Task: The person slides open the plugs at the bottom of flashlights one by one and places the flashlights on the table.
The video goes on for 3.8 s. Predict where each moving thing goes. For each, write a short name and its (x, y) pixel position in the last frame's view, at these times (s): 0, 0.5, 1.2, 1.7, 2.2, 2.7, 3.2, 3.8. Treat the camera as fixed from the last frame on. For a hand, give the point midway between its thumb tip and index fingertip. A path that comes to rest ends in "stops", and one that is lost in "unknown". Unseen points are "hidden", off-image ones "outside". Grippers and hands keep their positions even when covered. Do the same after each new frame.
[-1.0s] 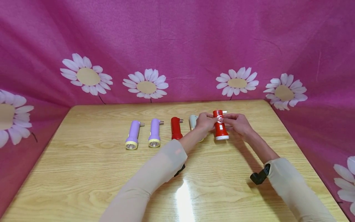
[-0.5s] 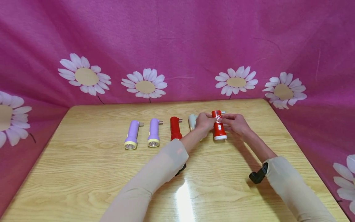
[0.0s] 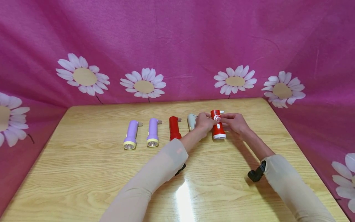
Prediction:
left hand: (215, 119) (216, 122) (217, 125) (216, 124) (216, 124) (216, 124) (214, 114) (206, 106)

